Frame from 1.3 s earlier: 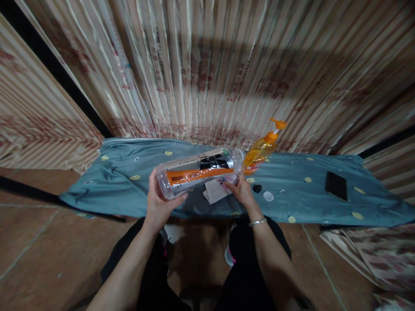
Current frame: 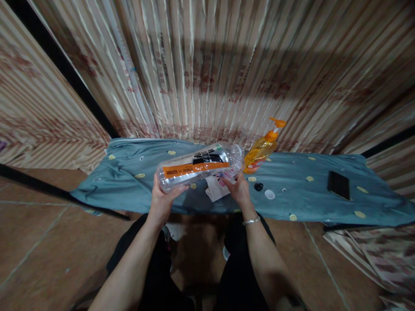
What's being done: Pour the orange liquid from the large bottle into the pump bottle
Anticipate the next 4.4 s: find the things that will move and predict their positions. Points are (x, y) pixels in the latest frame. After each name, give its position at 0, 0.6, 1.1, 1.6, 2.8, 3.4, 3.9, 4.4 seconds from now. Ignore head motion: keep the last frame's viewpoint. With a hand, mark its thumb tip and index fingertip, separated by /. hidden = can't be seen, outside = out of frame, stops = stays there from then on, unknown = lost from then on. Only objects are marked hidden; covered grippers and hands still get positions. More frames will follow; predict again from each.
large clear bottle with orange and black label: (196, 168) (190, 168) (188, 168) (187, 168) (187, 168) (185, 171) (182, 173) (182, 174)
left hand: (186, 185)/(170, 170) (178, 183)/(165, 169) (177, 184)/(163, 170) (176, 184)/(161, 167) (179, 182)/(168, 169) (177, 186)/(167, 173) (174, 189)/(163, 173) (174, 191)/(162, 177)

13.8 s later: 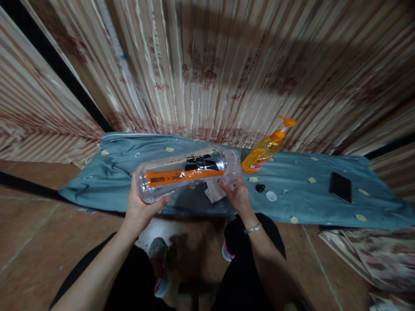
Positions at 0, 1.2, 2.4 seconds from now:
left hand: (174, 194)/(153, 177) (172, 193)/(153, 176) (173, 194)/(151, 168)

